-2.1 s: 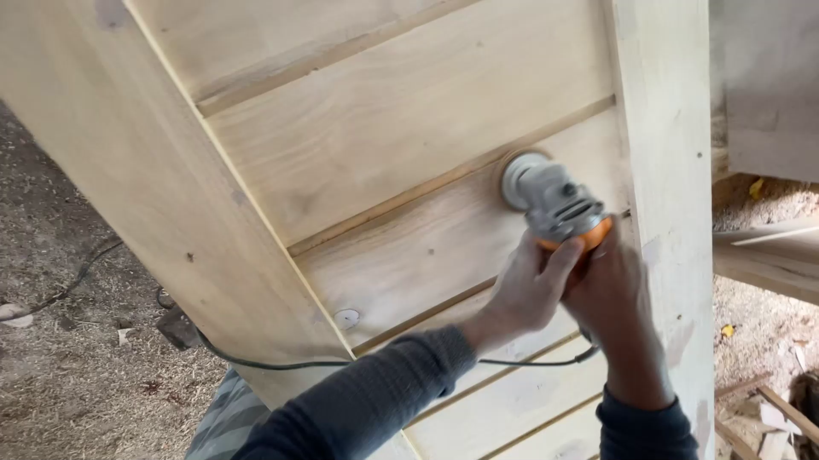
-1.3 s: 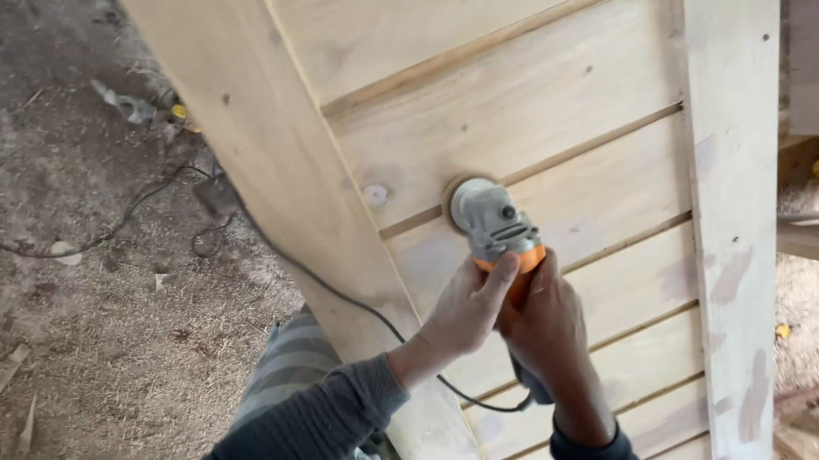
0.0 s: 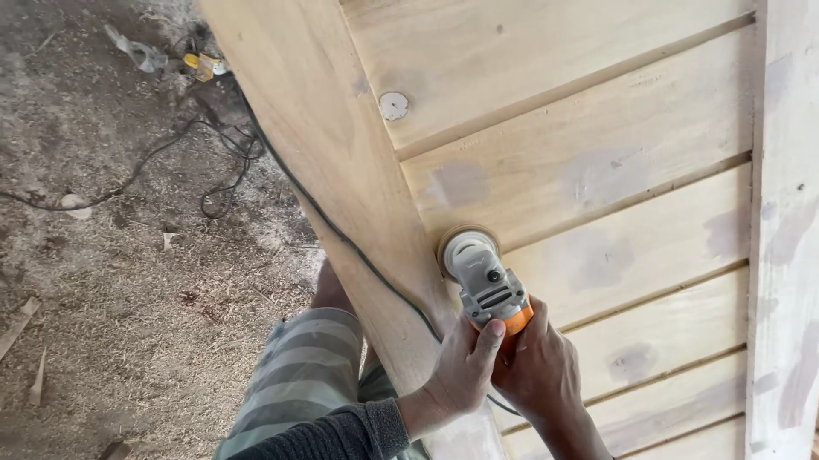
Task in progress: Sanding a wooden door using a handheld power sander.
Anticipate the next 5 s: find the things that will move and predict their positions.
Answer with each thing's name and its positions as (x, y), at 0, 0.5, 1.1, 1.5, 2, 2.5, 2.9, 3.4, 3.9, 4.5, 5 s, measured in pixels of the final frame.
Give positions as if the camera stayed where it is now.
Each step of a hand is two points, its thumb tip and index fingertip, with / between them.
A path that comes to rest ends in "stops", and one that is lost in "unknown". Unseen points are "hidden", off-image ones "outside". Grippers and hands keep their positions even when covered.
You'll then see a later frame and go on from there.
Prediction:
orange and grey power sander: (495, 310) (486, 233) (505, 208) (513, 188) (501, 199) (495, 258) (566, 244) (648, 194) (679, 154) (681, 107) (504, 191)
left hand: (499, 321)/(503, 305) (486, 238)/(498, 231) (503, 214)/(505, 209) (513, 196)/(520, 195) (503, 214)/(511, 212) (499, 277)/(505, 274) (575, 249)/(574, 254) (669, 194)/(648, 199) (713, 144)/(680, 170) (713, 97)/(684, 117) (509, 206)/(520, 198)
right hand: (491, 326)/(526, 298) (477, 255)/(514, 227) (486, 237)/(531, 207) (492, 215)/(540, 196) (481, 218)/(526, 201) (491, 284)/(524, 251) (549, 269)/(592, 239) (631, 219)/(668, 199) (656, 174)/(693, 165) (649, 137)/(693, 118) (508, 218)/(537, 189)

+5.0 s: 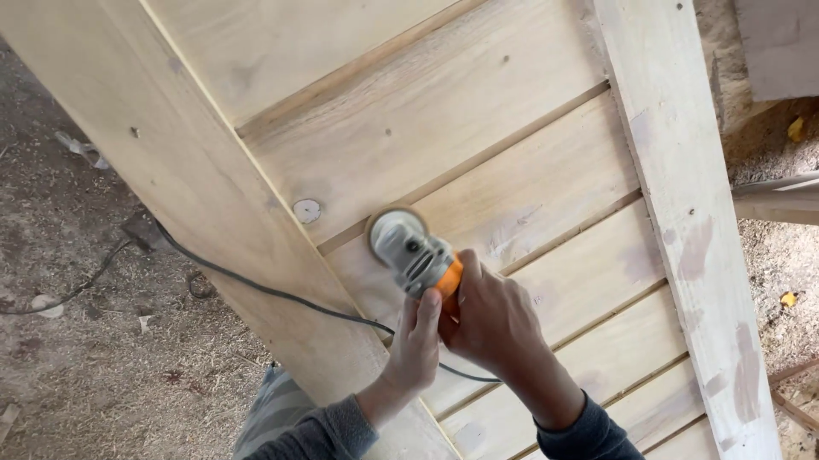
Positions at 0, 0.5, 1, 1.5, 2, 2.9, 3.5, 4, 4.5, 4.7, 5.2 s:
orange and grey power sander: (430, 272) (537, 248) (622, 209) (457, 291) (575, 234) (450, 326) (584, 241) (494, 282) (525, 282) (557, 253) (525, 285)
left hand: (433, 292)/(451, 269) (546, 261)/(551, 261) (643, 216)/(638, 223) (462, 314)/(475, 298) (584, 244)/(585, 234) (455, 346)/(464, 324) (594, 252)/(585, 240) (500, 302)/(509, 297) (528, 300)/(533, 291) (566, 269)/(557, 256) (533, 302)/(534, 299)
right hand: (435, 301)/(460, 268) (532, 274)/(563, 244) (595, 232)/(634, 211) (463, 315)/(485, 282) (559, 253)/(599, 232) (456, 354)/(476, 310) (565, 265)/(600, 248) (488, 308)/(521, 279) (511, 313)/(546, 276) (547, 279)/(581, 256) (517, 307)/(549, 277)

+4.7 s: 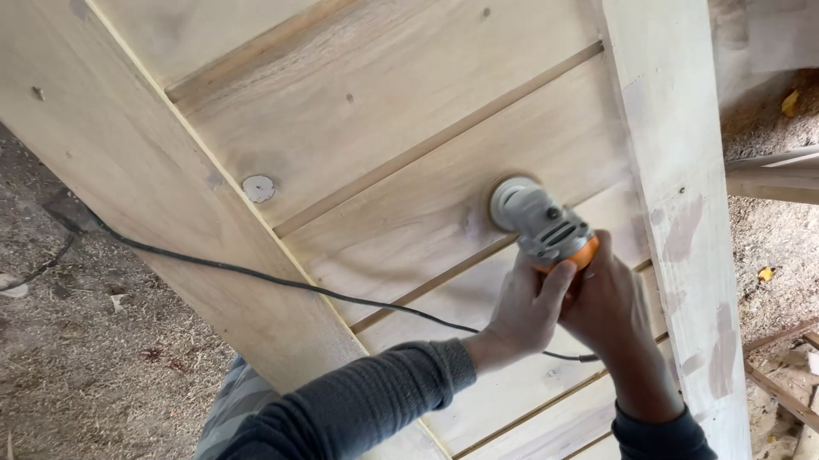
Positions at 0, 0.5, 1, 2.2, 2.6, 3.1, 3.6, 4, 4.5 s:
orange and grey power sander: (559, 244) (524, 278) (532, 270) (613, 253) (601, 211) (590, 303) (600, 333) (594, 315) (610, 317)
left hand: (570, 263)/(560, 247) (533, 297)/(534, 292) (543, 291)/(541, 287) (631, 266)/(609, 260) (614, 219)/(598, 216) (604, 315)/(576, 303) (615, 345)/(592, 330) (610, 329)/(581, 321) (630, 329)/(612, 324)
right hand: (548, 271)/(585, 247) (516, 301)/(550, 268) (516, 300)/(554, 270) (587, 275)/(627, 260) (571, 234)/(614, 226) (562, 329)/(604, 319) (570, 350)/(605, 342) (567, 332)/(604, 323) (579, 331)/(613, 325)

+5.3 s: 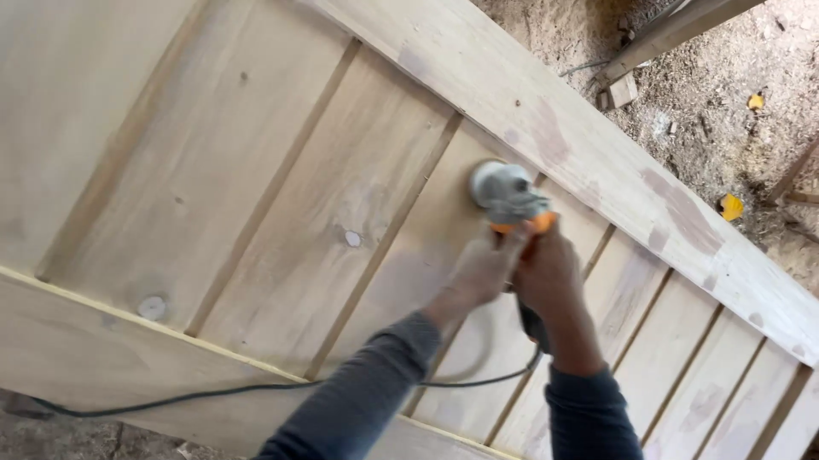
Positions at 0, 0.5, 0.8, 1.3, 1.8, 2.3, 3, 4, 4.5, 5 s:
orange and grey power sander: (520, 217) (480, 200) (469, 234) (519, 252) (576, 273) (530, 291) (371, 287) (416, 322) (460, 265) (442, 235)
black power cord: (141, 406) (141, 406) (141, 406) outside outside outside (322, 397) (299, 377) (301, 365) (305, 355)
left hand: (529, 228)/(515, 232) (487, 211)/(486, 209) (476, 250)/(474, 238) (401, 383)/(388, 376) (107, 440)/(107, 445) (209, 436)/(225, 409) (190, 325)/(180, 345) (136, 320)/(130, 343) (135, 315)/(120, 342) (135, 316)/(123, 342)
right hand: (505, 243)/(532, 228) (478, 231)/(506, 209) (471, 259)/(493, 235) unknown

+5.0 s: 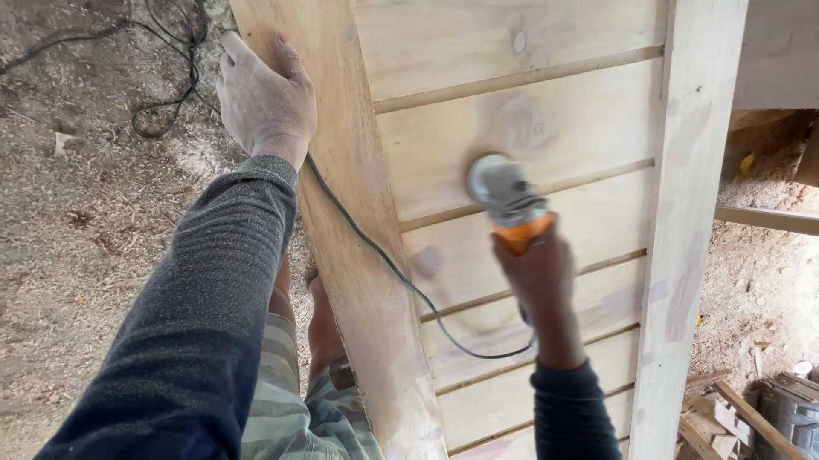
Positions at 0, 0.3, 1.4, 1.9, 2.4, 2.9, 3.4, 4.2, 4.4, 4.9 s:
orange and grey power sander: (521, 224) (536, 233) (555, 183) (463, 163) (495, 156) (537, 148) (561, 151) (565, 178) (576, 174) (593, 180)
black power cord: (339, 207) (333, 213) (325, 212) (316, 219) (318, 214) (325, 211) (326, 212) (332, 209) stops
right hand: (495, 239)/(534, 225) (510, 243)/(550, 229) (522, 201)/(565, 189) (441, 182)/(483, 163) (473, 175)/(515, 150) (511, 171)/(555, 148) (530, 168)/(572, 151) (534, 192)/(582, 173) (542, 190)/(589, 175) (557, 195)/(600, 186)

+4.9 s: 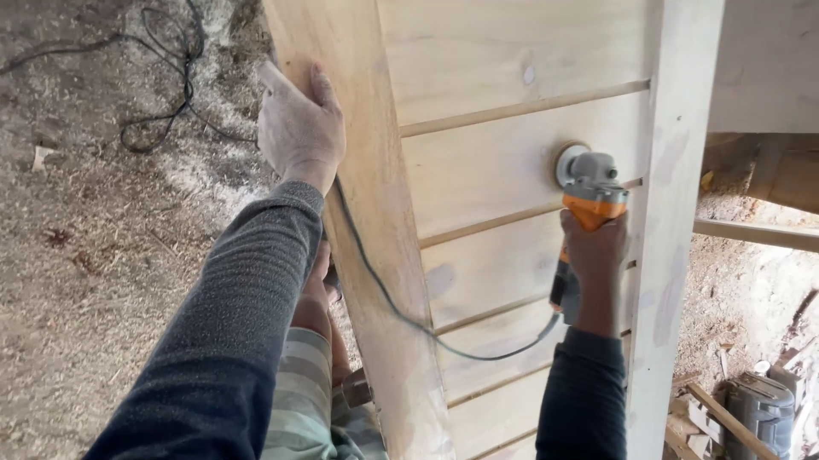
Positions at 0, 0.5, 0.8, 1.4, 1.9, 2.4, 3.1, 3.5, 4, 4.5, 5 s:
orange and grey power sander: (594, 204) (586, 233) (606, 222) (613, 209) (636, 174) (493, 213) (488, 234) (457, 200) (450, 257) (449, 266) (436, 190)
black power cord: (353, 230) (359, 236) (361, 239) (371, 242) (378, 243) (385, 231) (331, 288) (350, 249) (333, 247) (332, 239) (326, 240)
left hand: (317, 66)/(274, 72) (326, 79)/(283, 81) (327, 84)/(285, 88) (330, 95)/(281, 93) (339, 99)/(296, 97) (347, 94)/(304, 89) (342, 125)/(286, 119) (326, 88)/(291, 101) (301, 67)/(264, 77) (291, 59)/(253, 68) (290, 59)/(257, 72)
right hand: (561, 218)/(599, 210) (560, 244)/(598, 235) (581, 232)/(613, 223) (591, 221)/(623, 209) (601, 189)/(630, 180) (480, 230)/(516, 213) (472, 250)/(510, 240) (439, 221)/(474, 210) (432, 272)/(468, 260) (431, 280)/(468, 264) (417, 216)/(457, 201)

